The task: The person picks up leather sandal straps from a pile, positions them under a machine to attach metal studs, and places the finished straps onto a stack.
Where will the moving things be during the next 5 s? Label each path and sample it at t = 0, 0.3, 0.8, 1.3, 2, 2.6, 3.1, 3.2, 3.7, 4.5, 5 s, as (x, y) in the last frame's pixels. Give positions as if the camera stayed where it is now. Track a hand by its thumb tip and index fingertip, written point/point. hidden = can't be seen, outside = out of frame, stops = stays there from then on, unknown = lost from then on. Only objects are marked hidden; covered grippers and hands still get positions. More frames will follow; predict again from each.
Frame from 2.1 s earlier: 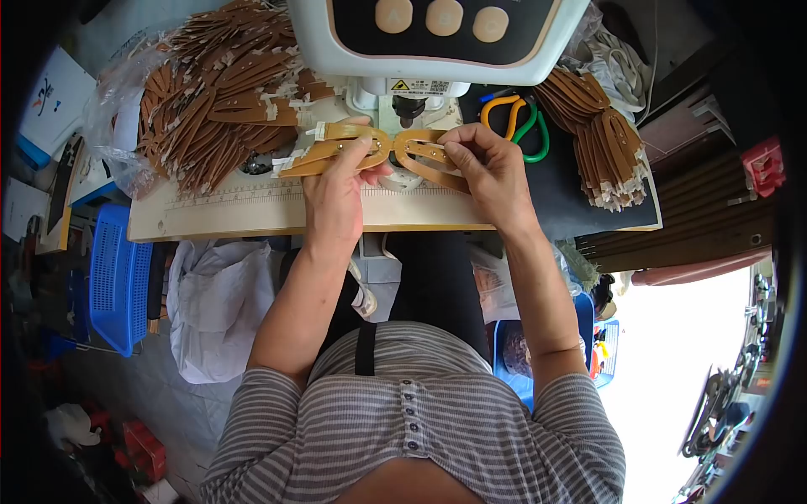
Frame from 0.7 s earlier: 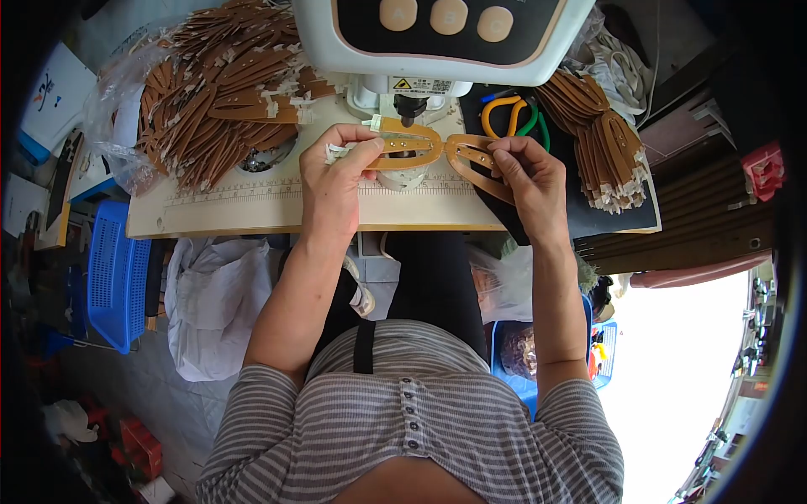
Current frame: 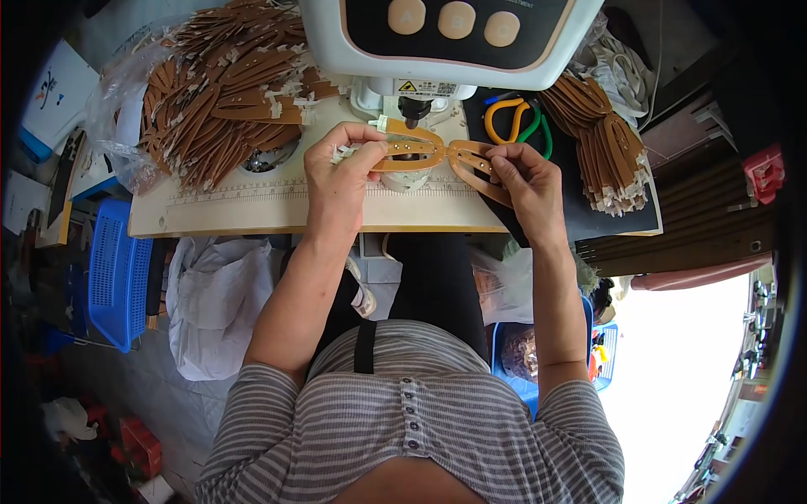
tan leather sandal strap: (446, 151) (446, 152) (457, 154) (456, 154) (552, 170) (595, 113) stops
tan leather sandal strap: hidden hidden hidden hidden hidden hidden (180, 101) (154, 114) (324, 180) (356, 144) (354, 145)
left hand: (381, 145)/(383, 142) (381, 143)/(383, 140) (396, 143)/(394, 139) (388, 152)/(387, 142) (408, 206)/(414, 184) (220, 122)/(206, 88) (197, 104)/(194, 86) (171, 116)/(168, 93) (311, 222)/(311, 208) (373, 142)/(372, 125) (374, 142)/(372, 127)
right hand: (495, 160)/(489, 158) (495, 160)/(490, 159) (505, 161)/(500, 158) (505, 180)/(506, 166) (602, 199)/(608, 190) (633, 139)/(648, 135) (535, 177)/(540, 166) (493, 199)/(495, 194) (395, 202)/(385, 189) (427, 141)/(421, 142) (428, 141)/(426, 142)

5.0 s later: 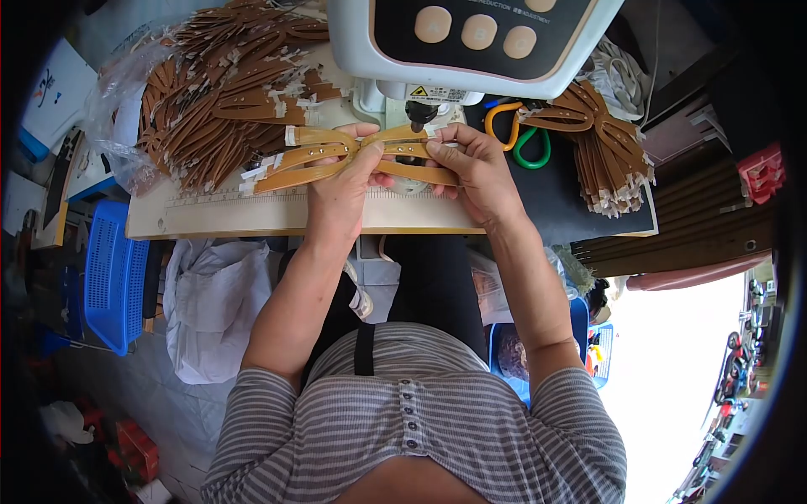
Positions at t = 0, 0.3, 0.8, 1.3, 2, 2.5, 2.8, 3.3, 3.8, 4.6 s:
tan leather sandal strap: (358, 147) (358, 148) (370, 145) (385, 147) (400, 149) (419, 150) stops
right hand: (432, 144)/(429, 145) (433, 143)/(430, 146) (443, 146)/(440, 148) (459, 149)/(456, 149) (468, 151)/(465, 155) (489, 159)/(486, 162) (490, 156)/(487, 160) (495, 158)/(491, 162) (496, 157)/(493, 156) (423, 188)/(431, 145)

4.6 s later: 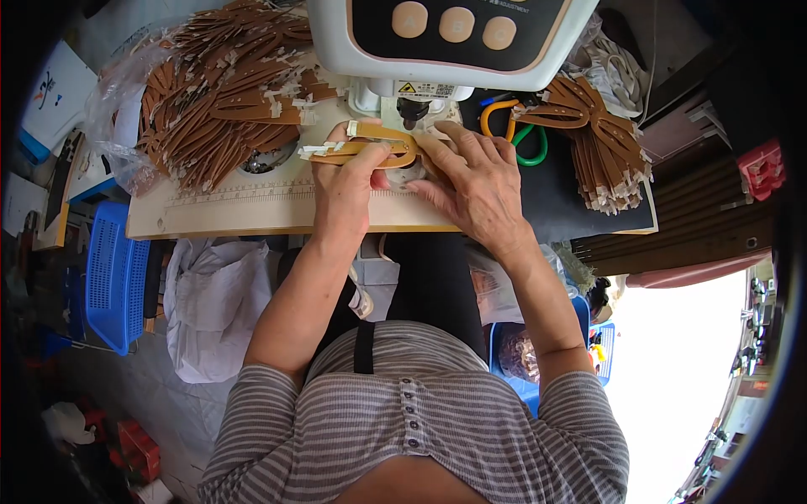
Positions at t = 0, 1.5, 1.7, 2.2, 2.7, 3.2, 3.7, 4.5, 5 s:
tan leather sandal strap: (417, 149) (419, 151) (421, 151) (421, 149) (437, 149) (444, 150) (446, 152) (456, 153) (459, 177)
left hand: (386, 146)/(381, 125) (384, 145)/(381, 127) (385, 145)/(379, 128) (386, 145)/(381, 128) (385, 141)/(379, 140) (394, 143)/(389, 141) (390, 141)/(388, 143) (391, 143)/(391, 141) (376, 185)/(374, 180)
right hand: (417, 186)/(425, 143) (449, 182)/(418, 149) (462, 178)/(440, 143) (465, 176)/(446, 141) (481, 175)/(463, 139) (487, 176)/(468, 140) (487, 180)/(467, 144) (490, 179)/(475, 147) (488, 198)/(498, 171)

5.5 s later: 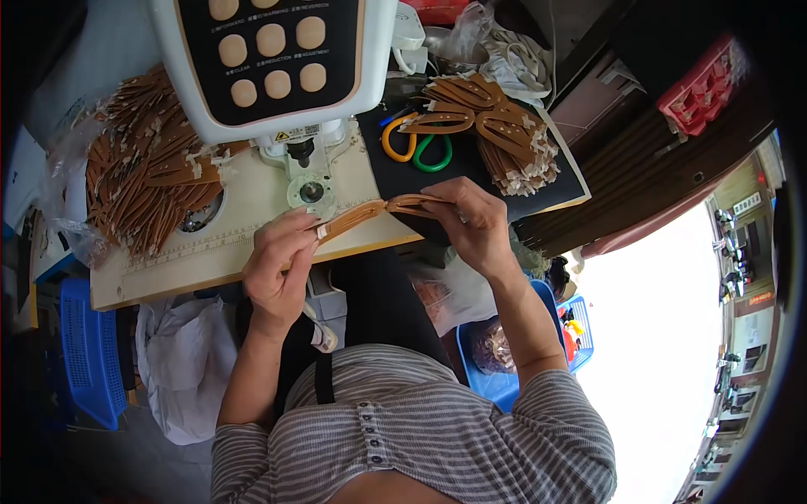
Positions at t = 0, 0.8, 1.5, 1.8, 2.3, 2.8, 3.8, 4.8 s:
tan leather sandal strap: (386, 205) (492, 107) (485, 109) stops
tan leather sandal strap: hidden hidden (116, 183) (109, 181) (242, 232) (263, 189) stops
left hand: (308, 243)/(310, 239) (294, 234)/(294, 224) (137, 169)/(132, 157) (129, 177)/(119, 155) (237, 252)/(226, 232) (256, 198)/(260, 190) (267, 194)/(267, 188) (265, 196)/(264, 189)
right hand: (433, 207)/(432, 194) (490, 103)/(486, 79) (482, 102)/(494, 65) (441, 163)/(447, 126) (307, 216)/(302, 220) (320, 178)/(318, 184) (326, 174)/(327, 180) (323, 170)/(323, 178)

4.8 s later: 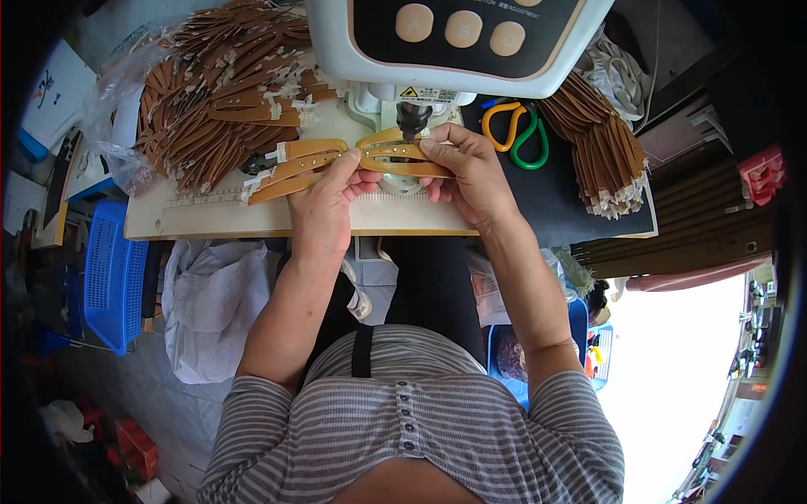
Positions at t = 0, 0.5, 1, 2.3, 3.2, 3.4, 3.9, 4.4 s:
tan leather sandal strap: (353, 152) (364, 153) (364, 151) (422, 153) (441, 154) (445, 152) (445, 155) (456, 154)
left hand: (353, 153)/(352, 146) (365, 153)/(365, 149) (361, 152)/(364, 147) (381, 149)/(375, 141) (381, 146)/(380, 145) (386, 145)/(385, 144) (389, 149)/(388, 146) (389, 152)/(388, 142)
right hand: (424, 141)/(421, 149) (436, 143)/(433, 150) (435, 145)/(432, 152) (490, 159)/(487, 168) (509, 161)/(502, 167) (512, 160)/(505, 166) (510, 162)/(506, 171) (521, 164)/(515, 171)

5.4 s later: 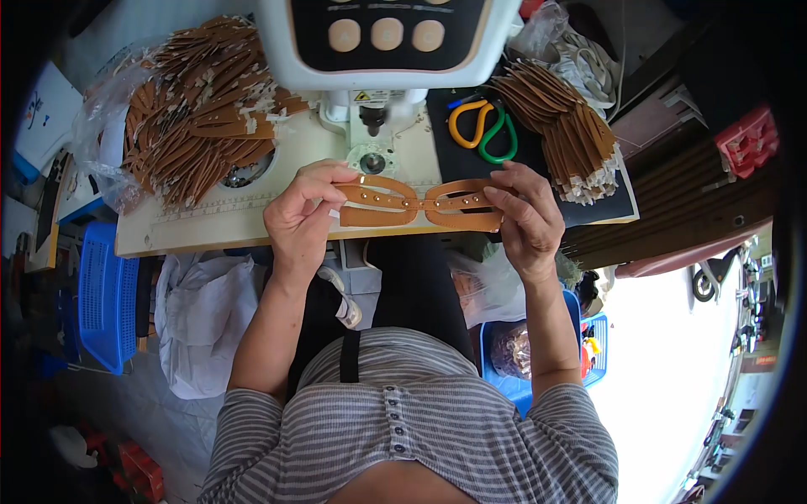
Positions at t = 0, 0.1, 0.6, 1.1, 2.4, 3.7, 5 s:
tan leather sandal strap: (421, 204) (445, 206) (578, 112) (557, 110) stops
tan leather sandal strap: hidden hidden hidden (165, 135) (289, 200) (324, 156) (337, 156)
left hand: (339, 201)/(340, 198) (362, 209)/(362, 202) (229, 152)/(227, 136) (192, 138)/(184, 107) (283, 211)/(296, 191) (333, 151)/(329, 144) (347, 152)/(340, 142)
right hand: (499, 211)/(490, 192) (525, 213)/(515, 194) (614, 123)/(613, 129) (584, 138)/(589, 135) (354, 203)/(342, 208) (390, 146)/(387, 151) (399, 150)/(397, 152)

